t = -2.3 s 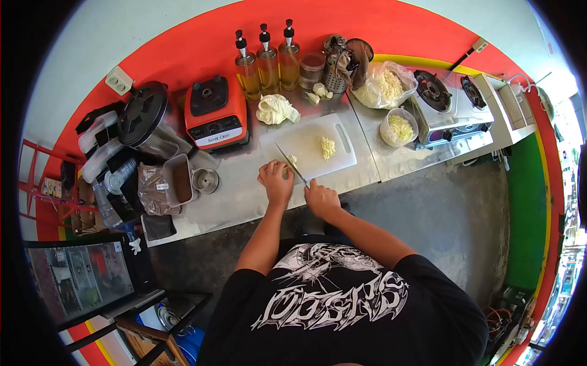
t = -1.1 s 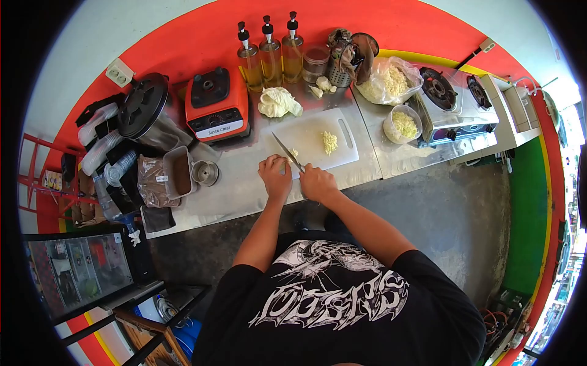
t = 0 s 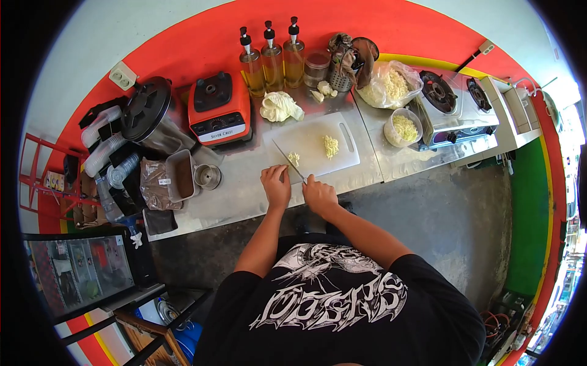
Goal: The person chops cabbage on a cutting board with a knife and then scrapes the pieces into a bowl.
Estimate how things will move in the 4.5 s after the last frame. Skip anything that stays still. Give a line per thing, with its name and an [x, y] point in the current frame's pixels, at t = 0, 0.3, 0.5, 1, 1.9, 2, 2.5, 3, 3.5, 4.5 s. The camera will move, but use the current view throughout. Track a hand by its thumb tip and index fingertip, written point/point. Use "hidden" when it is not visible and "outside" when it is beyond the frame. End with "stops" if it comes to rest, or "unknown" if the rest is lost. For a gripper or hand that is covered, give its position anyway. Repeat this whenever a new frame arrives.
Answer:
kitchen knife: [292, 164] [291, 163] [291, 164] [290, 165] [290, 168] [288, 165] [290, 169] [284, 165] [323, 154] [327, 133]
small heap of chopped cabbage: [293, 159] [293, 159] [293, 159] [293, 159] [293, 159] [293, 159] [293, 159] [293, 159] [328, 149] [324, 146]
left hand: [286, 171]/[288, 166] [285, 170]/[284, 167] [285, 170]/[285, 167] [285, 172]/[287, 169] [285, 170]/[283, 169] [286, 170]/[284, 168] [282, 171]/[281, 168] [276, 172]/[273, 167] [281, 180]/[274, 171] [281, 181]/[279, 174]
right hand: [304, 186]/[313, 186] [301, 182]/[311, 180] [304, 187]/[313, 187] [304, 187]/[313, 186] [302, 190]/[312, 189] [301, 185]/[311, 184] [301, 190]/[311, 190] [297, 187]/[306, 187] [334, 177]/[340, 177] [343, 156]/[347, 153]

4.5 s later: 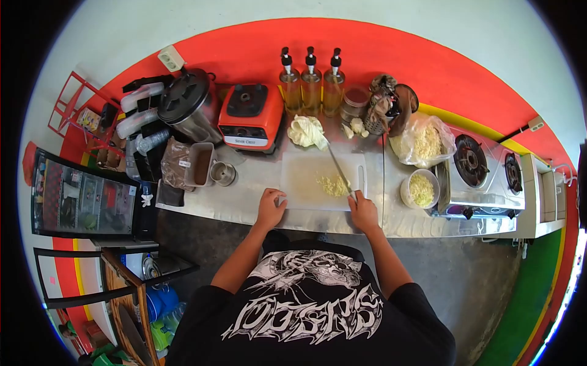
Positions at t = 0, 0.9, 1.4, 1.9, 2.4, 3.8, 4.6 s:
kitchen knife: [341, 173] [337, 148] [342, 149] [342, 151] [310, 190] [319, 191] [315, 185]
piece of cabbage leaf: [309, 132] [310, 131] [305, 130] [279, 161] [288, 185] [311, 188] [311, 185]
left hand: [285, 202]/[285, 195] [313, 142]/[307, 126] [315, 136]/[313, 124] [283, 161]/[281, 147] [287, 188]/[289, 175] [312, 193]/[314, 187] [310, 193]/[310, 192]
right hand: [348, 200]/[354, 198] [344, 168]/[348, 169] [345, 167]/[349, 168] [345, 168]/[348, 172] [318, 210]/[325, 210] [325, 212]/[334, 214] [321, 208]/[329, 210]

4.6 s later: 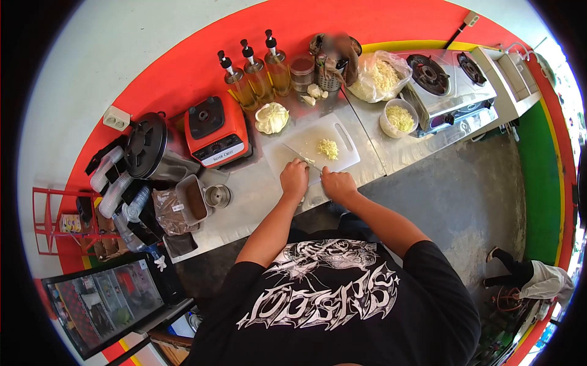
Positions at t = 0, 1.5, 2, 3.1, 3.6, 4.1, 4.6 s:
piece of cabbage leaf: [302, 162] [309, 174] stops

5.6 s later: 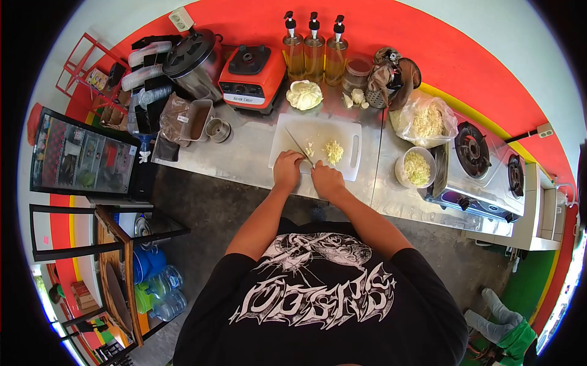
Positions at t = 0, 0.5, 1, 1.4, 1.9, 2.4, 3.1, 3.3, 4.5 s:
kitchen knife: [303, 151] [301, 149] [301, 149] [302, 152] [301, 155] [303, 154] [303, 153] [300, 148] [318, 164]
right hand: [312, 172]/[322, 172] [310, 169]/[319, 169] [310, 169]/[320, 168] [312, 173]/[321, 172] [308, 173]/[318, 174] [311, 177]/[322, 177] [314, 175]/[323, 174] [312, 165]/[321, 164] [333, 181]/[341, 177]

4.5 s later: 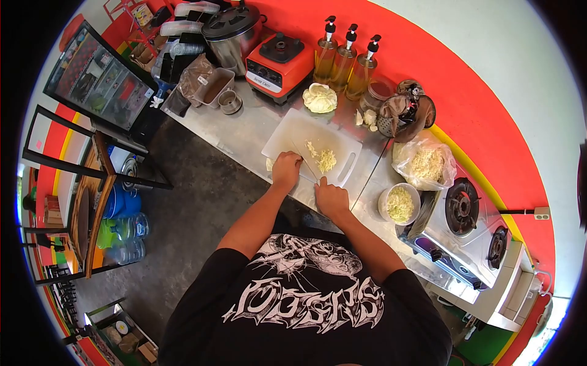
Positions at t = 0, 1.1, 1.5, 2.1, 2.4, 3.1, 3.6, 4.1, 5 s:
kitchen knife: [307, 166] [301, 159] [301, 155] [300, 158] [298, 153] [298, 156] [296, 155] [293, 151] [292, 151]
right hand: [315, 187]/[325, 186] [309, 181]/[317, 182] [310, 174]/[319, 174] [305, 181]/[314, 182] [304, 173]/[313, 174] [305, 180]/[314, 181] [304, 178]/[313, 178] [301, 171]/[310, 172] [300, 170]/[308, 169]

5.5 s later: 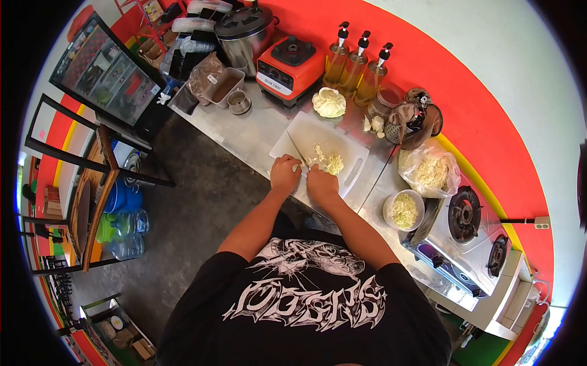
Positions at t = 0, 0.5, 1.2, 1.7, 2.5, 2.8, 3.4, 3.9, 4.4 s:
kitchen knife: [300, 154] [301, 157] [323, 170] [324, 167] [305, 160] [305, 166] [304, 165] [304, 163] [302, 158]
left hand: [299, 167]/[299, 164] [298, 167]/[298, 166] [299, 160]/[299, 152] [305, 167]/[304, 159] stops
right hand: [308, 173]/[316, 174] [308, 178]/[316, 178] [333, 193]/[340, 193] [329, 189]/[334, 188] [314, 181]/[321, 181] [312, 188]/[320, 188] [310, 184]/[317, 186] [308, 184]/[315, 184] [309, 182]/[315, 181]

